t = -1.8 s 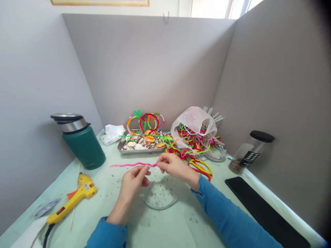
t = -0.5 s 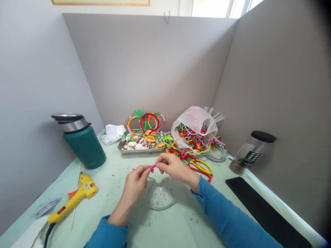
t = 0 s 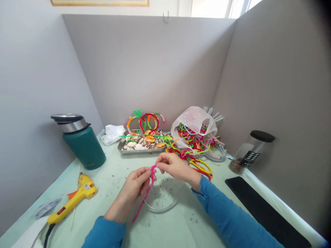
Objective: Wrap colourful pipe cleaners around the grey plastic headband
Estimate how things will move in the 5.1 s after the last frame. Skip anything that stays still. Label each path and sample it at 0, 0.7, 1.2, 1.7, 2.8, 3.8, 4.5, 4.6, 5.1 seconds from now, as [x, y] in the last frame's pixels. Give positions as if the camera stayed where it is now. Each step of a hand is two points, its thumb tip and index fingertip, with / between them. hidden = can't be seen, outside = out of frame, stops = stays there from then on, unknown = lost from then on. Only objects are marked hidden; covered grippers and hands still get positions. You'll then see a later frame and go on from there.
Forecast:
pink pipe cleaner: [148, 190] [147, 186] [128, 176] [137, 162] [149, 186] [150, 185] [149, 184] [148, 182] [136, 172]
left hand: [153, 172]/[157, 177] [153, 171]/[154, 172] [150, 168]/[150, 179] [150, 168]/[149, 165] [153, 169]/[154, 172] [150, 169]/[151, 174] [150, 172]/[152, 171] [152, 170]/[152, 172] [150, 167]/[149, 177]

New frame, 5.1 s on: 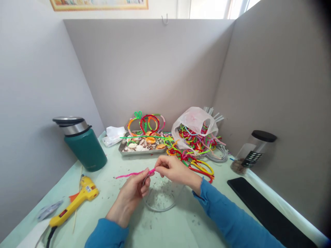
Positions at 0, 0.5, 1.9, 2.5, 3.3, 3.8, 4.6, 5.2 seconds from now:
grey plastic headband: [154, 209] [156, 213] [155, 216] [154, 217] [154, 215] [154, 220] [154, 222] [154, 216]
pink pipe cleaner: [137, 174] [140, 163] [151, 189] [145, 168] [143, 160] [146, 163] [146, 163] [153, 171]
left hand: [151, 169]/[150, 179] [149, 172]/[153, 165] [151, 176]/[154, 172] [152, 172]/[154, 176] [149, 168]/[147, 168] [148, 172]/[154, 167] [150, 172]/[152, 171] [152, 171]/[153, 176]

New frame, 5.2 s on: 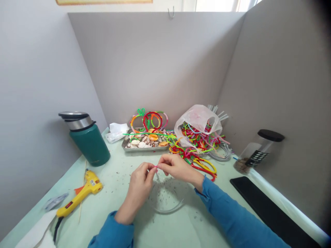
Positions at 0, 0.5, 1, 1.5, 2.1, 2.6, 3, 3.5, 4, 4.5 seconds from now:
pink pipe cleaner: [156, 167] [161, 185] [163, 186] [144, 167] [148, 158] [155, 170] [158, 183] [156, 180] [147, 162] [149, 159]
left hand: [156, 168]/[157, 172] [159, 170]/[161, 174] [156, 171]/[157, 170] [156, 166]/[154, 177] [153, 168]/[159, 162] [155, 168]/[157, 169] [158, 169]/[157, 178] [156, 172]/[158, 169] [157, 168]/[155, 175] [153, 164]/[152, 165]

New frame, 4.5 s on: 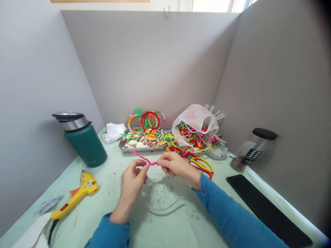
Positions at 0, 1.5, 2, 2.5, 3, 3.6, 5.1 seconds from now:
pink pipe cleaner: [145, 159] [151, 163] [153, 163] [154, 178] [155, 178] [146, 166] [155, 173]
left hand: [150, 164]/[149, 165] [149, 168]/[152, 167] [151, 168]/[153, 165] [152, 167]/[152, 176] [150, 170]/[152, 169] [150, 165]/[149, 173] [156, 170]/[154, 173]
right hand: [157, 162]/[161, 166] [156, 163]/[160, 168] [156, 163]/[160, 168] [156, 164]/[160, 168] [157, 164]/[160, 168] [155, 165]/[159, 169] [201, 172]/[201, 171]

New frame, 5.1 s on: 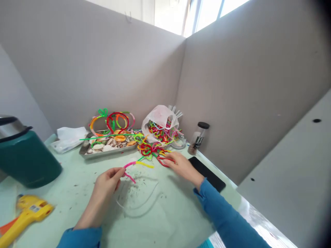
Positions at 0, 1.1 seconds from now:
right hand: [166, 161]/[166, 160] [202, 175]/[206, 162]

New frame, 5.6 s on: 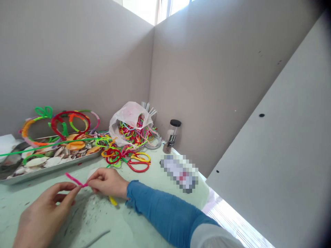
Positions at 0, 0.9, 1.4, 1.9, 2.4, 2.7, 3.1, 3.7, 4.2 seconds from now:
grey plastic headband: [93, 241] [94, 241] outside outside outside outside outside outside outside
pink pipe cleaner: [78, 183] [80, 178] [82, 185] [76, 200] [78, 200] [79, 199] [76, 194] [71, 191] [78, 184]
right hand: [89, 186]/[86, 185] [87, 185]/[88, 185] [87, 184]/[86, 187] [81, 187]/[82, 190] [84, 187]/[85, 190] [84, 187]/[85, 190] [84, 188]/[84, 191] [84, 188]/[84, 192] [87, 182]/[87, 185]

